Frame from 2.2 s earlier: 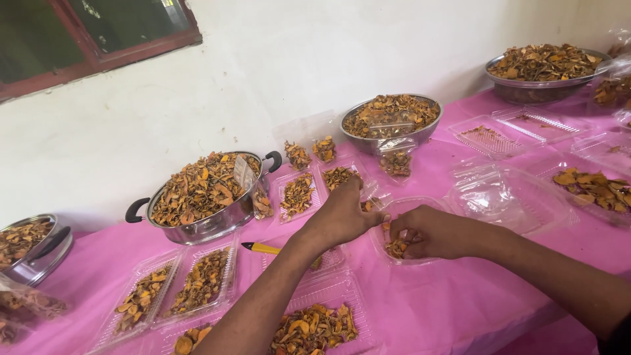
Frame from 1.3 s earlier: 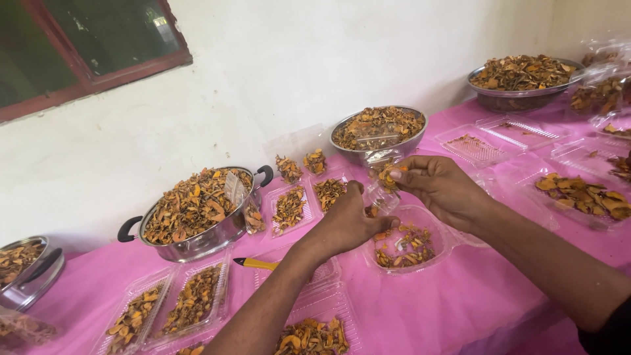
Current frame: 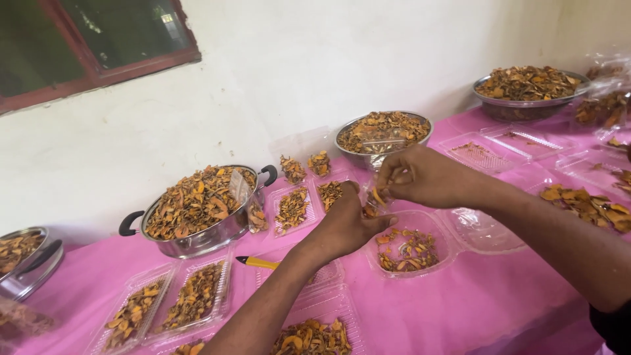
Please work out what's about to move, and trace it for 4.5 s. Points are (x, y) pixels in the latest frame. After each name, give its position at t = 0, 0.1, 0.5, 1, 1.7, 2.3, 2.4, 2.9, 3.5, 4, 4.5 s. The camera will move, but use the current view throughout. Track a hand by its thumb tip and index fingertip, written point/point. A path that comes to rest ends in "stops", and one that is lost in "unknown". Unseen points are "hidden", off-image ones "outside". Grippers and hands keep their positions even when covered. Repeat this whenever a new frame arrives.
small clear zip bag: (373, 202) (371, 204) (376, 203) (365, 205) (360, 206) (360, 204) (364, 202) (373, 208) (366, 204) (377, 195) (370, 198)
left hand: (397, 225)/(360, 196) (396, 223)/(361, 195) (398, 225)/(363, 196) (391, 223)/(358, 196) (377, 224)/(354, 195) (379, 225)/(349, 197) (382, 223)/(350, 196) (395, 233)/(363, 199) (394, 218)/(360, 194) (404, 210)/(361, 182) (394, 219)/(351, 197)
right hand: (387, 192)/(377, 190) (379, 192)/(367, 195) (385, 186)/(363, 189) (404, 207)/(372, 194) (409, 283)/(391, 285) (385, 192)/(368, 178) (388, 201)/(377, 184) (385, 199)/(374, 195) (371, 199)/(355, 194) (376, 189)/(366, 193) (405, 196)/(391, 188)

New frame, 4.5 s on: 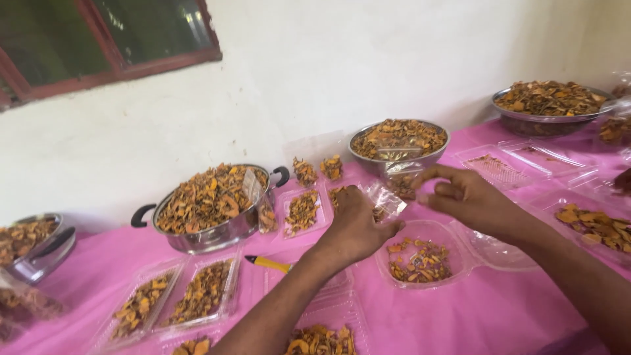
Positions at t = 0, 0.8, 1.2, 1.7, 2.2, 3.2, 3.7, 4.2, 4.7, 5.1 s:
small clear zip bag: (385, 205) (380, 244) (383, 245) (378, 246) (376, 222) (393, 216) (394, 212) (381, 212) (378, 215) (371, 209)
left hand: (410, 229)/(366, 204) (387, 275)/(361, 234) (389, 276)/(363, 239) (390, 276)/(358, 240) (392, 254)/(365, 220) (422, 241)/(381, 211) (413, 240)/(376, 211) (404, 234)/(368, 207) (397, 230)/(368, 211) (385, 225)/(365, 207)
right hand: (421, 206)/(407, 197) (415, 275)/(395, 257) (408, 288)/(400, 269) (403, 283)/(388, 273) (415, 232)/(403, 232) (404, 203)/(390, 210) (431, 188)/(414, 167) (415, 221)/(387, 197) (396, 222)/(379, 209) (377, 219)/(361, 222)

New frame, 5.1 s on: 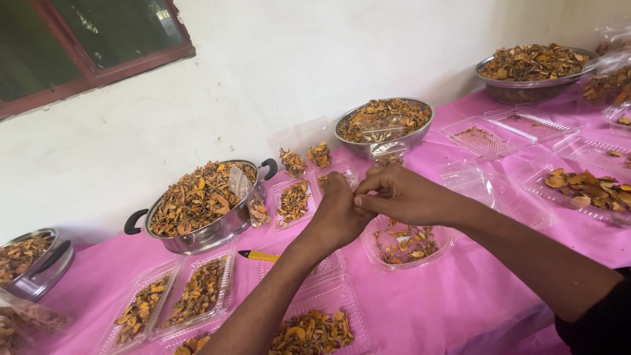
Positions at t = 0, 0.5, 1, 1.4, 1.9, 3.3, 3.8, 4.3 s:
small clear zip bag: (353, 193) (379, 237) (383, 240) stops
left hand: (370, 208)/(348, 192) (387, 261)/(357, 223) (392, 272)/(368, 229) (394, 270)/(371, 231) (394, 270)/(372, 232) (398, 265)/(374, 228) (394, 265)/(367, 227) (394, 265)/(368, 229)
right hand: (359, 203)/(344, 208) (413, 230)/(392, 218) (402, 235)/(385, 221) (401, 244)/(393, 242) (404, 237)/(396, 231) (426, 232)/(408, 230) (444, 245)/(411, 233) (411, 259)/(383, 240)

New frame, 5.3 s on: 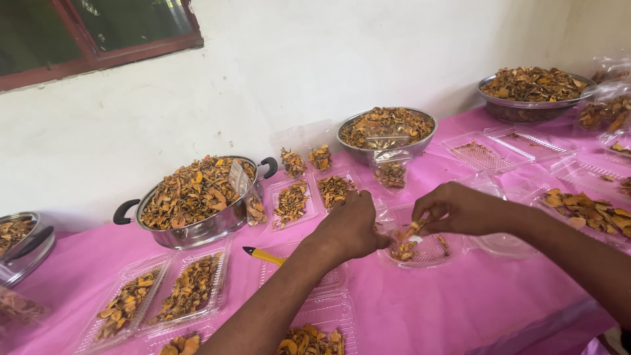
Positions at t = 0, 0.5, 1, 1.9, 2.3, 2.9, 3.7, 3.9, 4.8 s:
small clear zip bag: (385, 226) (406, 206) (401, 203) (385, 185) (360, 179) (363, 194) (388, 242) stops
left hand: (393, 246)/(365, 210) (425, 234)/(392, 203) (425, 227)/(392, 194) (425, 206)/(396, 183) (389, 188)/(363, 175) (388, 218)/(365, 191) (393, 267)/(378, 226) stops
right hand: (419, 233)/(407, 227) (420, 210)/(408, 204) (410, 210)/(411, 199) (415, 206)/(375, 193) (375, 293)/(355, 274) (397, 245)/(385, 243) (423, 251)/(395, 242) (431, 246)/(400, 231) (420, 238)/(404, 239)

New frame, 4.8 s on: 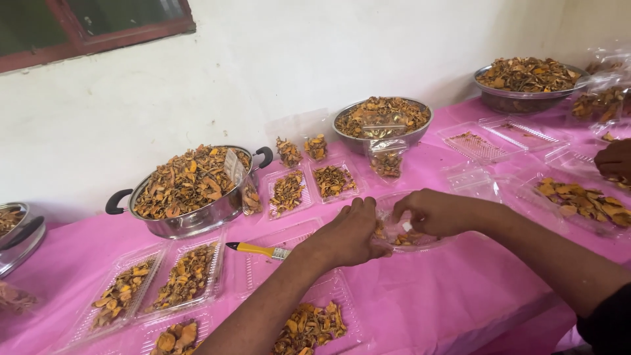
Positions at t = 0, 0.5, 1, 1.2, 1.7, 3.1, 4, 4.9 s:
small clear zip bag: (381, 230) (381, 231) (383, 232) (381, 231) (381, 233) (405, 194) (387, 195) (389, 228)
left hand: (387, 256)/(373, 216) (385, 257)/(372, 215) (387, 257)/(373, 217) (386, 259)/(371, 219) (384, 258)/(370, 216) (425, 220)/(392, 188) (407, 220)/(376, 190) (397, 253)/(377, 214)
right hand: (415, 226)/(399, 227) (415, 236)/(397, 230) (403, 252)/(384, 245) (401, 251)/(386, 246) (398, 246)/(386, 245) (412, 192)/(407, 185) (419, 180)/(400, 178) (427, 226)/(411, 213)

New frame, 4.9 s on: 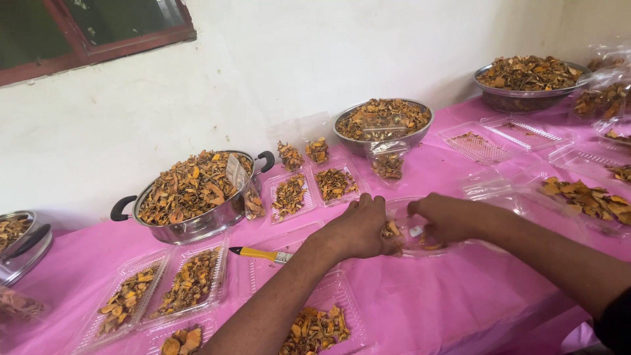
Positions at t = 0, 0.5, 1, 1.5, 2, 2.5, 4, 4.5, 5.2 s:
right hand: (429, 228)/(413, 216) (410, 245)/(387, 235) (420, 227)/(403, 221) (414, 219)/(391, 209) (418, 242)/(404, 235) (419, 251)/(385, 237) (417, 251)/(402, 256) (402, 256)/(389, 257) (402, 244)/(394, 243)

